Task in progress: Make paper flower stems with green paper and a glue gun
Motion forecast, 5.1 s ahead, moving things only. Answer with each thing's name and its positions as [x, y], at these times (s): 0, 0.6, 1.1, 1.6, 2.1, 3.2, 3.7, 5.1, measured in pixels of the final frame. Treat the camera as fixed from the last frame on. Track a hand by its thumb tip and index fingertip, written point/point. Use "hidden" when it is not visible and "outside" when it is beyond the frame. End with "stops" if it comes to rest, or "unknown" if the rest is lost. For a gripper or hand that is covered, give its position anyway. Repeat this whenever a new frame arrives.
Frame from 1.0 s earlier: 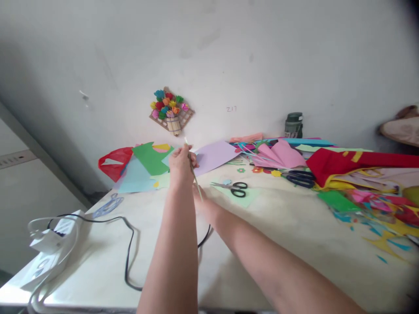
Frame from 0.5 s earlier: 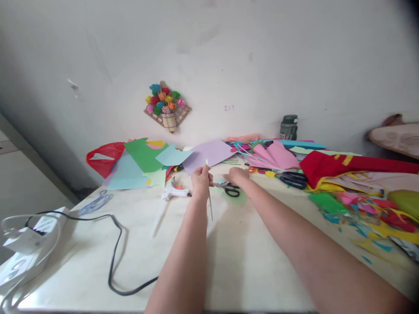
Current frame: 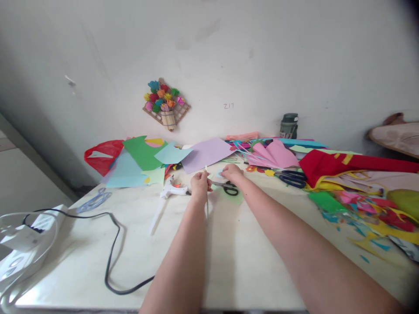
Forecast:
light green rolled paper stem: [207, 194] [209, 193] [209, 196] [211, 196] [216, 194] stops
light blue paper flower: [221, 175] [225, 178] [225, 175] [225, 171] [227, 169] [226, 172] stops
left hand: [207, 170]/[209, 174] [213, 170]/[214, 174] [214, 170]/[215, 175] [217, 171]/[217, 176] [223, 174]/[223, 179] stops
right hand: [220, 174]/[223, 174] [233, 170]/[230, 168] [226, 180]/[225, 176] [226, 169]/[224, 170] [228, 170]/[227, 168] [227, 171]/[226, 170] stops

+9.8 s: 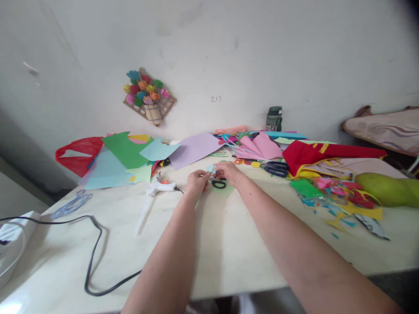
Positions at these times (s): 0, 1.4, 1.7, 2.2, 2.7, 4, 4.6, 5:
light blue paper flower: [211, 168] [210, 168] [210, 167] [199, 162] [185, 159] [189, 153] [205, 161] [208, 163]
left hand: [212, 172]/[209, 177] [211, 172]/[208, 176] [210, 170]/[207, 175] [206, 167]/[210, 169] [191, 161]/[196, 162] [197, 163]/[198, 163] [206, 168]/[206, 168] [207, 170]/[208, 171]
right hand: [214, 169]/[212, 167] [213, 169]/[211, 166] [217, 169]/[213, 165] [214, 168]/[211, 164] [205, 175]/[205, 177] [203, 173]/[200, 180] [210, 165]/[208, 158] [212, 167]/[208, 162]

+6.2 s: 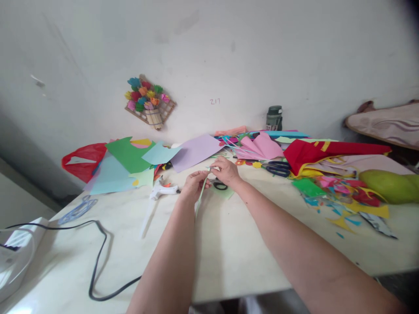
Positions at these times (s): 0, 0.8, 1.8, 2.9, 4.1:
light blue paper flower: [211, 167] [210, 167] [209, 169] [192, 159] [200, 160]
left hand: [209, 172]/[210, 173] [210, 174]/[209, 176] [208, 172]/[206, 176] [194, 162]/[193, 162] [201, 164]/[201, 165]
right hand: [212, 169]/[210, 168] [212, 169]/[211, 168] [212, 169]/[214, 161] [209, 164]/[207, 177] [218, 152]/[200, 166]

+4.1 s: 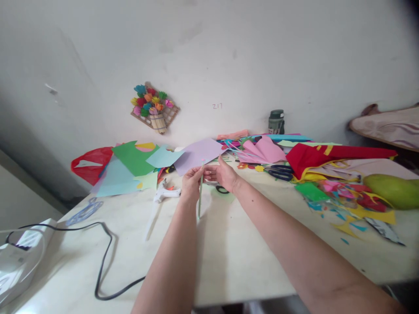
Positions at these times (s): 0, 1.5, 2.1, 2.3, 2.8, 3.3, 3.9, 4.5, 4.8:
light green rolled paper stem: [200, 190] [211, 184] [219, 176] [231, 164] [241, 158] [238, 153] [235, 149] [234, 148] hidden
light blue paper flower: [202, 164] [199, 156] [200, 160] [214, 152] [241, 138] [234, 139] [227, 140] hidden hidden
right hand: [220, 156]/[203, 170] [216, 159]/[204, 175] [223, 157]/[213, 173] [232, 152]/[221, 165] [244, 147]/[237, 153] unknown

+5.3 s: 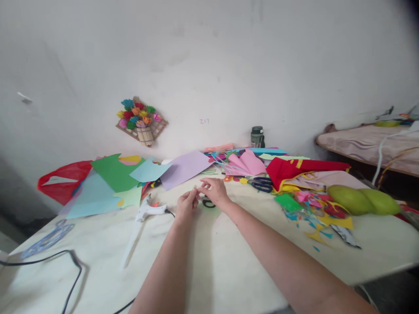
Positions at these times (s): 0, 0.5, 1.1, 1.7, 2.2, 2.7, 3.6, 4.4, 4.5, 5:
left hand: [196, 188]/[198, 198] [202, 193]/[199, 201] [203, 195]/[200, 202] [196, 189]/[193, 197] [196, 186]/[196, 191] [202, 192]/[205, 190] [197, 186]/[200, 188] [198, 187]/[197, 193] [200, 188]/[200, 191] [197, 189]/[201, 191]
right hand: [198, 187]/[199, 182] [201, 194]/[201, 181] [201, 196]/[203, 181] [213, 178]/[213, 187] [215, 178]/[215, 183] [218, 178]/[218, 183] [195, 196]/[197, 202] [201, 184]/[200, 186] [200, 185]/[198, 186] [198, 189]/[194, 189]

